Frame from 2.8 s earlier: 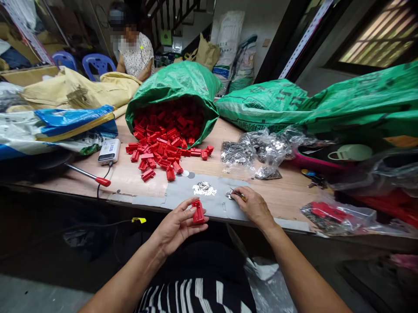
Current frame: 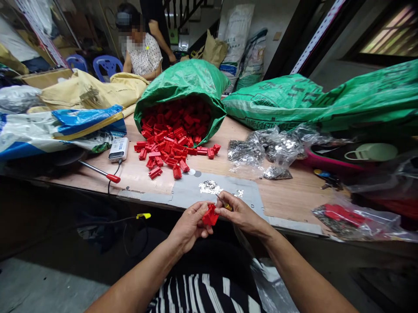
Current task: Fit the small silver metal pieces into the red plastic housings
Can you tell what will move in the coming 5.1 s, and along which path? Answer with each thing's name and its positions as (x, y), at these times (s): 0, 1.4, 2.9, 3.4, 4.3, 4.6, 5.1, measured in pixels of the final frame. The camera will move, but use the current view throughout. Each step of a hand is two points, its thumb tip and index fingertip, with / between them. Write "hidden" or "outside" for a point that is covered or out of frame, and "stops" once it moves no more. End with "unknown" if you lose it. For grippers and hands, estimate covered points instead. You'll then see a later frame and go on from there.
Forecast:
red plastic housing: (210, 216) (212, 224) (198, 210) (196, 210) (198, 204) (204, 211) (206, 213)
small yellow-handled screwdriver: (226, 205) (227, 216) hidden hidden (218, 196) (218, 198) (219, 200)
left hand: (206, 203)/(213, 204) (211, 229)/(215, 217) (198, 211)/(197, 197) (196, 211)/(195, 197) (202, 208)/(198, 197) (207, 214)/(205, 202) (208, 215)/(207, 204)
right hand: (216, 207)/(222, 208) (218, 221)/(221, 216) (211, 191)/(211, 192) (212, 192)/(212, 193) (211, 198)/(207, 196) (210, 199)/(207, 198) (213, 202)/(207, 201)

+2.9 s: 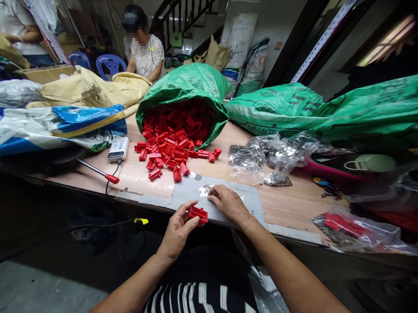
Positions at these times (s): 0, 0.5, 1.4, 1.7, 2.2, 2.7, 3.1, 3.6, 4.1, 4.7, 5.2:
red plastic housing: (198, 215) (196, 215) (199, 209) (205, 217) (206, 218) (206, 218) (208, 219) (206, 217) (202, 209) (195, 198) (196, 198)
left hand: (199, 216)/(198, 202) (196, 215)/(196, 201) (203, 213)/(198, 201) (207, 220)/(205, 207) (209, 220)/(207, 209) (209, 219)/(205, 208) (209, 219)/(206, 208) (206, 216)/(204, 206) (201, 210)/(200, 196) (196, 198)/(192, 184) (197, 200)/(196, 186)
right hand: (211, 196)/(211, 196) (213, 197)/(212, 197) (212, 202)/(208, 201) (211, 203)/(207, 202) (214, 207)/(208, 205) (215, 208)/(210, 208) (213, 207)/(209, 204) (213, 206)/(209, 206) (214, 203)/(211, 204) (208, 199)/(207, 198) (204, 205)/(204, 207)

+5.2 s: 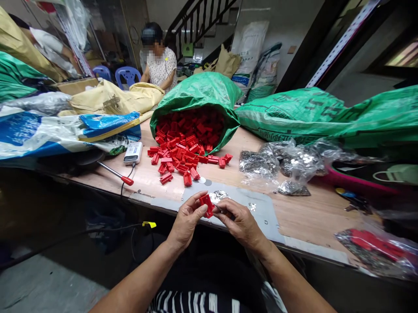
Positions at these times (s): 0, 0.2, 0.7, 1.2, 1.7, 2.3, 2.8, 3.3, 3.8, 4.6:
red plastic housing: (206, 204) (207, 206) (210, 209) (202, 209) (201, 208) (201, 210) (204, 215) (206, 218) (229, 244) hidden
small yellow-handled screwdriver: (227, 213) (227, 213) (228, 212) (221, 215) (214, 216) (212, 215) hidden hidden hidden hidden
left hand: (207, 206)/(206, 192) (208, 206)/(207, 193) (209, 211)/(209, 195) (204, 213)/(210, 201) (204, 215)/(210, 200) (205, 215)/(208, 204) (204, 209)/(200, 214) (202, 209)/(205, 212) (217, 232)/(215, 228) (212, 228)/(211, 226)
right hand: (215, 211)/(214, 213) (214, 214)/(214, 216) (217, 216)/(219, 211) (218, 215)/(212, 210) (215, 216)/(209, 214) (213, 216)/(208, 214) (215, 222)/(207, 207) (216, 220)/(207, 211) (238, 247)/(239, 251) (232, 220)/(228, 219)

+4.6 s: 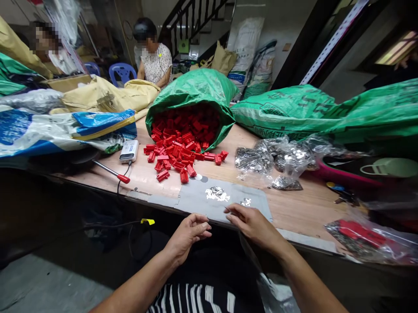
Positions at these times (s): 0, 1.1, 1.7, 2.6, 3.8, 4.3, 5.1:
red plastic housing: (184, 176) (193, 217) (203, 218) (204, 214) (204, 219) (209, 228) (208, 224)
small yellow-handled screwdriver: hidden (237, 208) (232, 209) (224, 212) (223, 214) (223, 219) (225, 224)
left hand: (209, 222)/(207, 220) (202, 220)/(202, 209) (207, 221)/(200, 208) (212, 221)/(207, 205) (210, 225)/(208, 210) (214, 228)/(217, 216) (212, 230)/(208, 216)
right hand: (228, 214)/(224, 214) (228, 207)/(224, 205) (243, 201)/(240, 201) (217, 211)/(214, 210) (212, 214)/(215, 214) (213, 220)/(218, 219) (218, 227)/(216, 220)

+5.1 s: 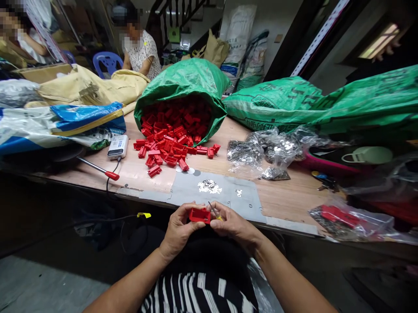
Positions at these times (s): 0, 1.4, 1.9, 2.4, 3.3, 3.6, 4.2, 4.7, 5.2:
red plastic housing: (201, 216) (193, 203) (194, 203) (195, 202) (198, 203) (195, 205) (189, 199) stops
small yellow-handled screwdriver: (217, 215) (218, 194) (212, 205) (214, 204) (214, 205) (213, 204) (203, 205) (198, 204) (201, 201)
left hand: (205, 222)/(201, 208) (195, 203)/(191, 189) (195, 203)/(194, 187) (197, 204)/(196, 189) (201, 211)/(200, 194) (201, 211)/(198, 197) (193, 204)/(195, 189) (194, 204)/(196, 191) (193, 203)/(194, 193)
right hand: (211, 218)/(208, 212) (210, 195)/(208, 195) (203, 207)/(203, 210) (205, 209)/(205, 201) (204, 206)/(208, 205) (204, 204)/(206, 202) (203, 204)/(197, 204) (200, 205)/(196, 206) (204, 203)/(198, 201)

